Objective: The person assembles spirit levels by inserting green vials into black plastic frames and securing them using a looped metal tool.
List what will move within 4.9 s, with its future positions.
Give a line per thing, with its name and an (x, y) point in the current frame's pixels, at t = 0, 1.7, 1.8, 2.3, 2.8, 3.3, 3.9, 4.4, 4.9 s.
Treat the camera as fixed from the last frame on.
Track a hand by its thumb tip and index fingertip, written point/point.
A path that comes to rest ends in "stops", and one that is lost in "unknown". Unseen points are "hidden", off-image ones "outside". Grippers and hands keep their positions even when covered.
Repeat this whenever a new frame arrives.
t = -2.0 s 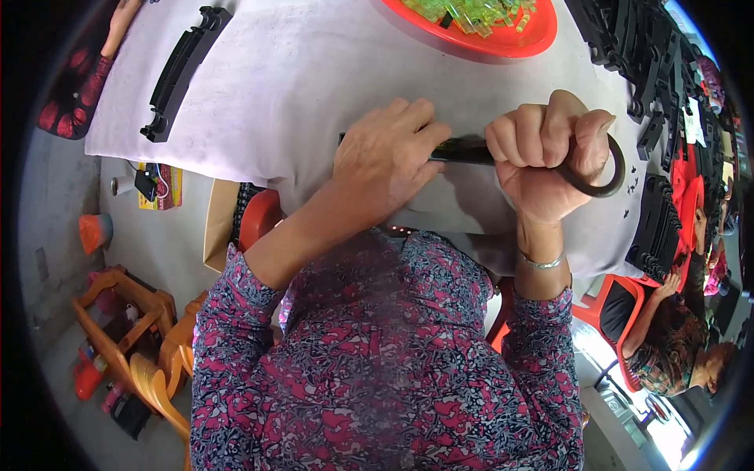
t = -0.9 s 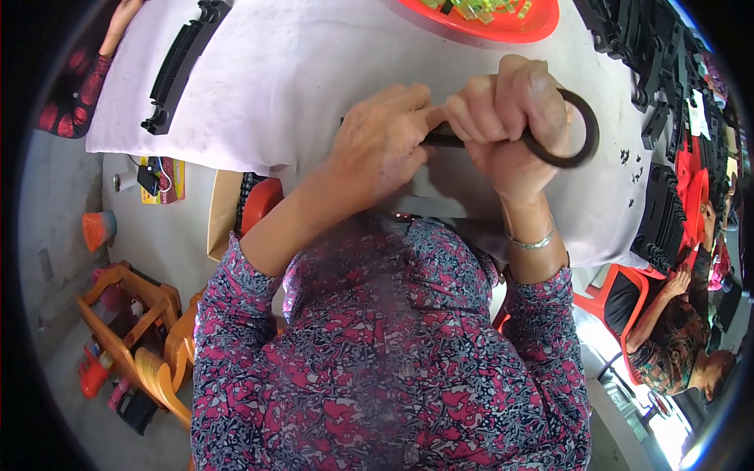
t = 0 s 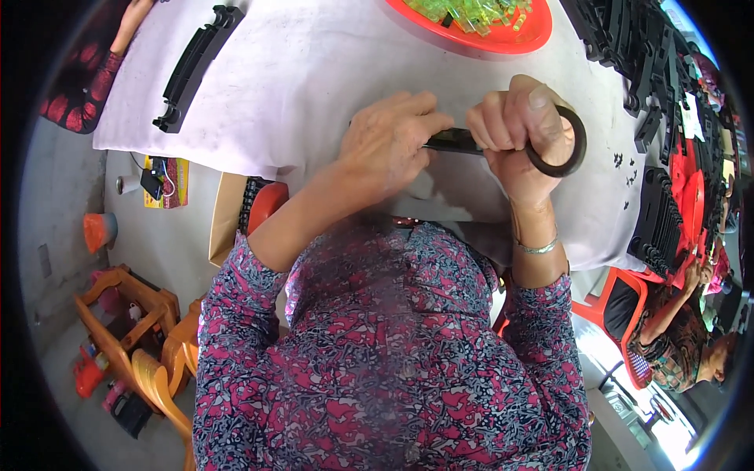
looped metal tool: (521, 139) (582, 134) stops
small black plastic strip: hidden hidden hidden (503, 24) (443, 103) (470, 124) (448, 136) (454, 140) (454, 139)
left hand: (423, 149)/(444, 127) (322, 39)/(320, 85) (326, 40)/(322, 87) (361, 60)/(357, 68) (424, 115)/(431, 105) (429, 143)/(436, 105) (421, 155)/(434, 113) (425, 156)/(438, 113) (421, 158)/(431, 121)
right hand: (540, 80)/(526, 138) (539, 41)/(543, 27) (509, 8)/outside (513, 15)/(509, 14) (456, 93)/(452, 87) (490, 121)/(492, 127) (472, 130)/(471, 138) (479, 133)/(479, 145) (477, 133)/(481, 145)

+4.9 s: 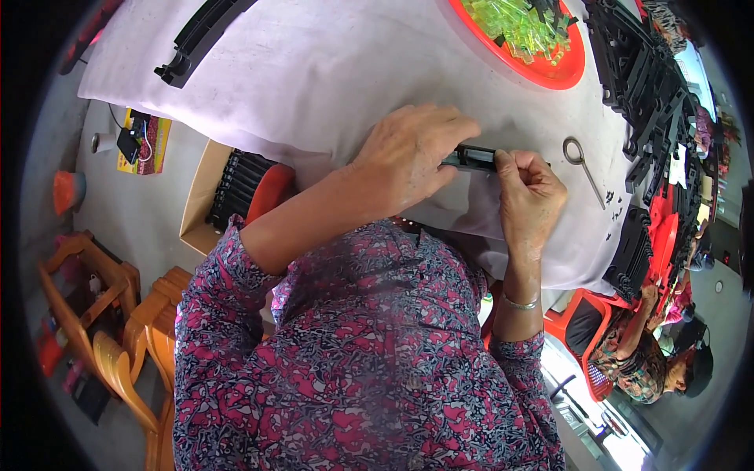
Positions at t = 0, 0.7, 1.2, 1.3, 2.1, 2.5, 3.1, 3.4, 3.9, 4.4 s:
looped metal tool: (587, 170) (587, 170) (587, 170) (587, 170) (587, 170) (587, 170) (587, 170) (587, 170) (587, 170) (581, 155)
left hand: (448, 167)/(469, 135) (431, 172)/(458, 156) (428, 174)/(461, 157) (429, 173)/(462, 157) (448, 167)/(479, 155) (448, 170)/(480, 155) (447, 174)/(464, 159) (446, 176)/(460, 163) (447, 177)/(459, 161) (453, 178)/(467, 160)
right hand: (501, 153)/(502, 165) (495, 153)/(499, 153) (483, 169)/(501, 150) (487, 170)/(508, 150) (502, 174)/(515, 151) (509, 153)/(513, 139) (486, 150)/(479, 143) (485, 154)/(479, 145) (479, 152)/(476, 143) (563, 141)/(568, 125)

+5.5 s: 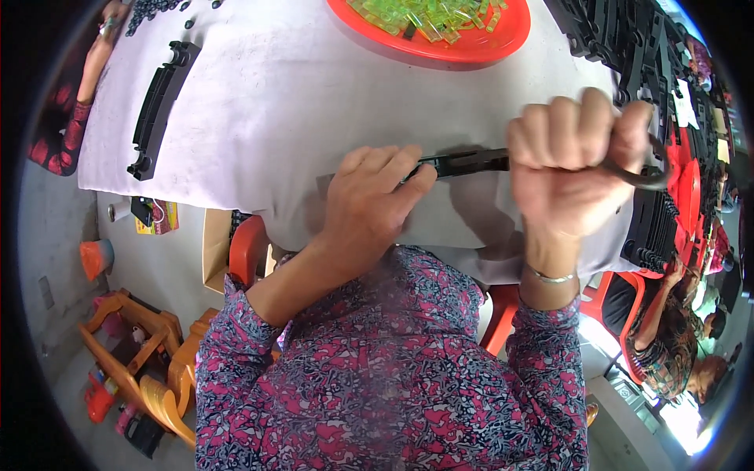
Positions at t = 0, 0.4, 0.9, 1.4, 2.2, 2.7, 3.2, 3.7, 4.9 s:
looped metal tool: (577, 160) (533, 160) (497, 178) (532, 144) (528, 147) (532, 143) (535, 139) (599, 194) (582, 197)
black plastic level frame: (424, 168) (425, 169) (427, 167) (428, 168) (424, 170) (418, 173) (417, 169) (418, 166) (407, 187)
left hand: (407, 189)/(427, 171) (410, 189)/(429, 170) (420, 195)/(426, 174) (408, 191)/(429, 171) (407, 194)/(428, 172) (407, 199)/(424, 173) (402, 181)/(422, 168) (410, 176)/(434, 148) (376, 200)/(390, 171)
right hand: (643, 106)/(596, 160) (590, 100)/(540, 161) (497, 117)/(500, 171) (561, 90)/(541, 153) (559, 96)/(539, 157) (553, 100)/(536, 154) (547, 101)/(530, 146) (652, 181)/(617, 205) (646, 179)/(608, 211)

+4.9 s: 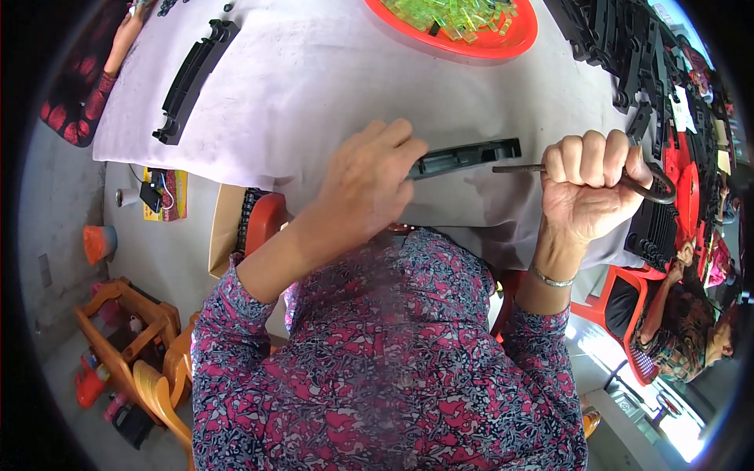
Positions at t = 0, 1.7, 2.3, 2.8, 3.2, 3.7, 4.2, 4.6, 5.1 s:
looped metal tool: (587, 171) (552, 156) (551, 154) (555, 161) (559, 166) (542, 158) (546, 159) (549, 159) (546, 152)
left hand: (400, 175)/(415, 149) (423, 187)/(445, 172) (424, 190)/(442, 174) (424, 193)/(441, 176) (424, 191)/(442, 176) (424, 191)/(442, 176) (424, 189)/(443, 174) (427, 192)/(442, 176) (426, 183)/(444, 170)
right hand: (641, 151)/(610, 181) (585, 126)/(560, 164) (579, 119)/(557, 162) unknown

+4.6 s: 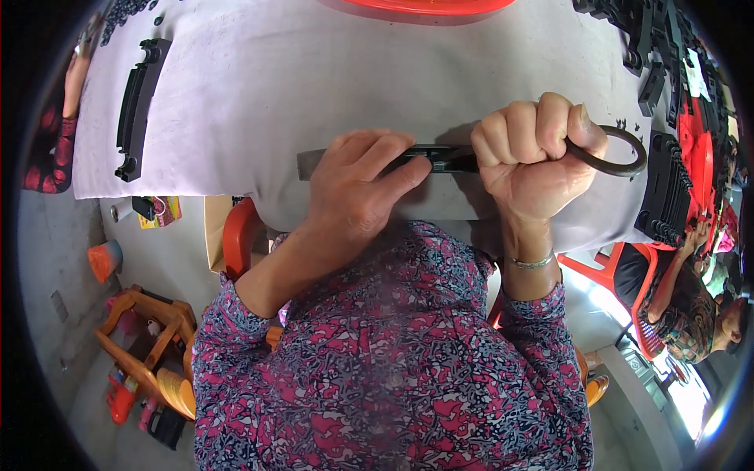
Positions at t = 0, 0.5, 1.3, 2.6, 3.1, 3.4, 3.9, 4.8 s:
looped metal tool: (548, 147) (546, 140) (560, 91) (562, 97) stops
black plastic level frame: (408, 159) (403, 157) (404, 155) (412, 149) (400, 158) (400, 160) (209, 93) (153, 104)
left hand: (402, 184)/(418, 165) (401, 174)/(419, 158) (381, 166)/(390, 128) (392, 163)/(393, 130) (384, 161)/(391, 130) (398, 159)/(402, 137) (217, 116)/(189, 104) (148, 122)/(108, 157)
right hand: (588, 106)/(554, 154) (583, 95)/(550, 140) (531, 74)/(544, 81) (448, 184)/(458, 140) (405, 174)/(413, 166) (423, 170)/(417, 161) (438, 155)/(430, 144) (430, 152)/(428, 145)

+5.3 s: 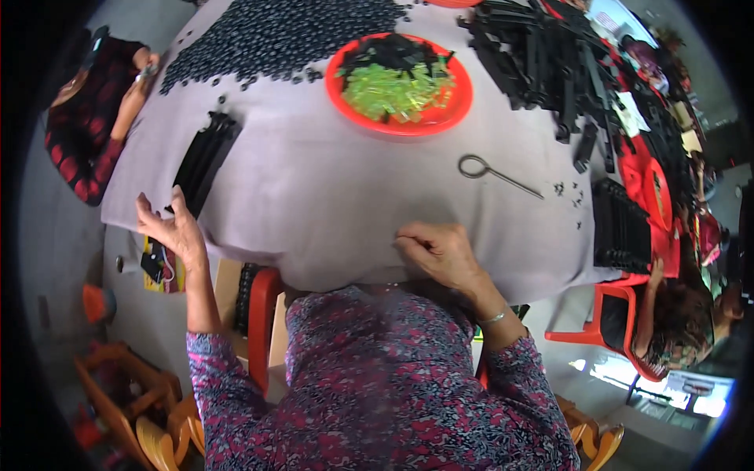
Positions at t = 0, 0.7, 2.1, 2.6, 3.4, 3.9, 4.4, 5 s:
black plastic level frame: hidden hidden (428, 159) (395, 210) (401, 222) (402, 220) (400, 229) (407, 226)
green vial: hidden hidden hidden hidden hidden (439, 166) (405, 227) hidden
left hand: (179, 185)/(142, 191) (339, 197)/(340, 185) (375, 208)/(362, 181) (379, 232)/(386, 200) (387, 236)/(392, 210) (388, 236)/(390, 210) (389, 244)/(390, 219) (399, 227)/(400, 217)
right hand: (405, 239)/(404, 234) (522, 111)/(536, 107) (401, 220)/(386, 224) (369, 277)/(361, 285) (395, 110)/(402, 103) (452, 172)/(446, 166) (421, 232)/(420, 225) (415, 224)/(419, 220)

